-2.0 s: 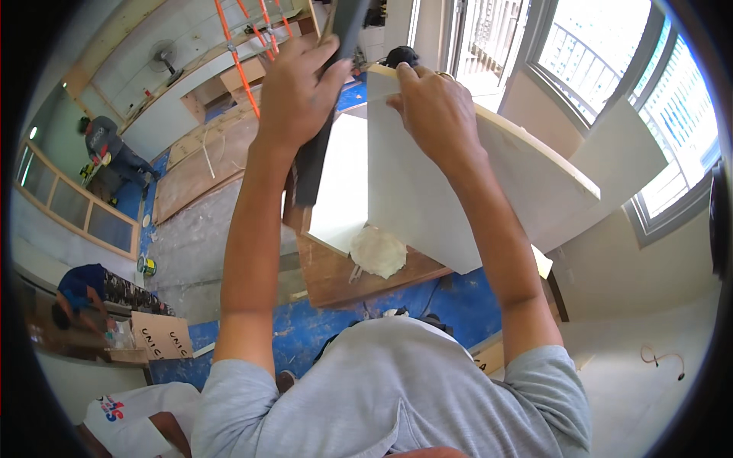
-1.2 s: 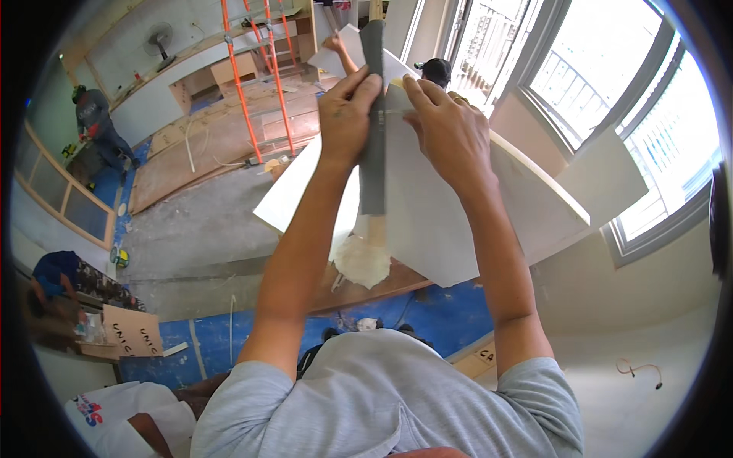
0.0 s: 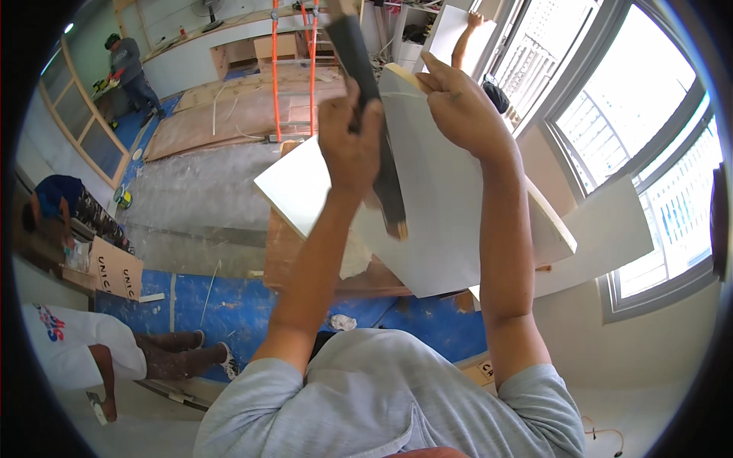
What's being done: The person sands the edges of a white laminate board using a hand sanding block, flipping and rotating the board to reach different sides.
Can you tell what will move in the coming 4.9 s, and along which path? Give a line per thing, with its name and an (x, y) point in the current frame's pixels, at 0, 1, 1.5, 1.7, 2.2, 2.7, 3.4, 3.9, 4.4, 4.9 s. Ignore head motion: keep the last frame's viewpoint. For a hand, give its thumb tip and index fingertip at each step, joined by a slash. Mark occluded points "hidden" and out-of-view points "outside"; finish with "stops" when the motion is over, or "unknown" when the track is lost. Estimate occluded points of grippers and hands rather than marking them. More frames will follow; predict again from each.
white laminate board: (452, 192) (442, 200) (434, 196) (438, 194) (411, 185) (394, 175) (389, 183) (374, 188) (409, 179) (410, 186)
wooden sanding block with dark sandpaper: (370, 124) (348, 143) (323, 138) (329, 117) (271, 169) (289, 217) (307, 212) (307, 189) (303, 194) (298, 201)
left hand: (375, 108)/(356, 85) (351, 121)/(337, 98) (338, 122)/(331, 95) (359, 66)/(359, 58) (291, 157)/(291, 143) (305, 219)/(303, 207) (324, 226)/(323, 207) (320, 206)/(321, 187) (336, 105)/(339, 77) (475, 80)/(489, 60)
right hand: (439, 95)/(426, 57) (422, 101)/(407, 80) (417, 104)/(406, 82) (413, 104)/(403, 71) (405, 103)/(408, 70) (411, 69)/(423, 86) (432, 90)/(441, 83) (394, 62)/(410, 61) (427, 123)/(467, 110) (411, 131)/(449, 127)

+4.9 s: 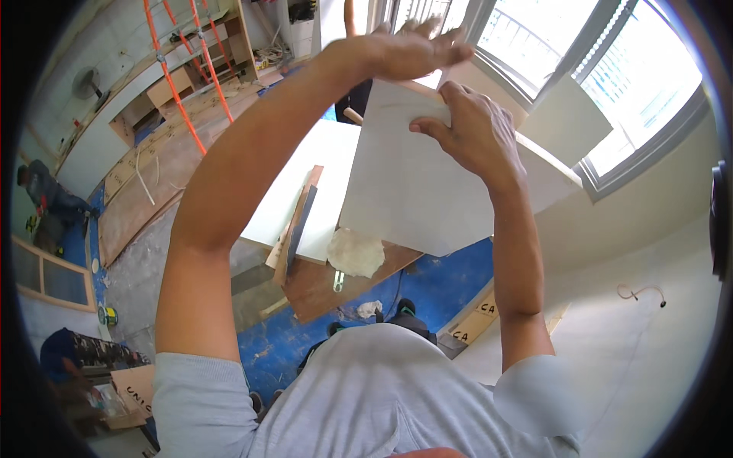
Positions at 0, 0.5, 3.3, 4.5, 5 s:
white laminate board: (435, 177) (436, 178) (400, 191) (455, 203) (459, 214)
left hand: (466, 58)/(456, 27) (420, 1)/(413, 5) (219, 94)/(219, 84) (328, 183)/(300, 124) (305, 198)/(290, 161)
right hand: (416, 124)/(447, 108) (429, 126)/(456, 107) (511, 52)/(489, 42) unknown

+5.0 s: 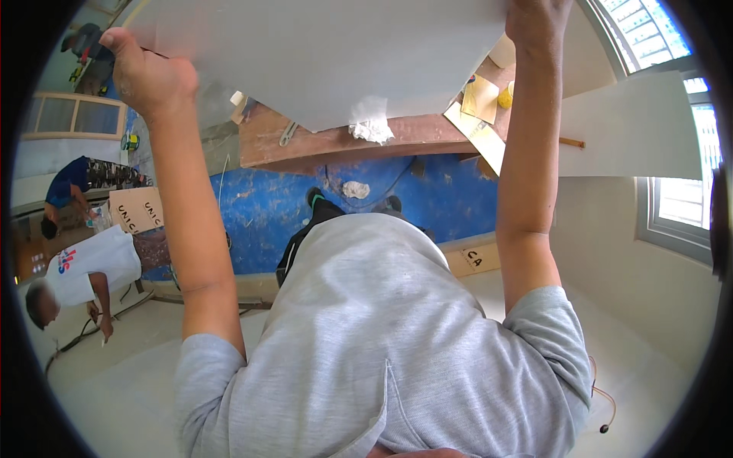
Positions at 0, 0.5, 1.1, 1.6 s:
white laminate board: (338, 57) (347, 10) (338, 1) (329, 1)

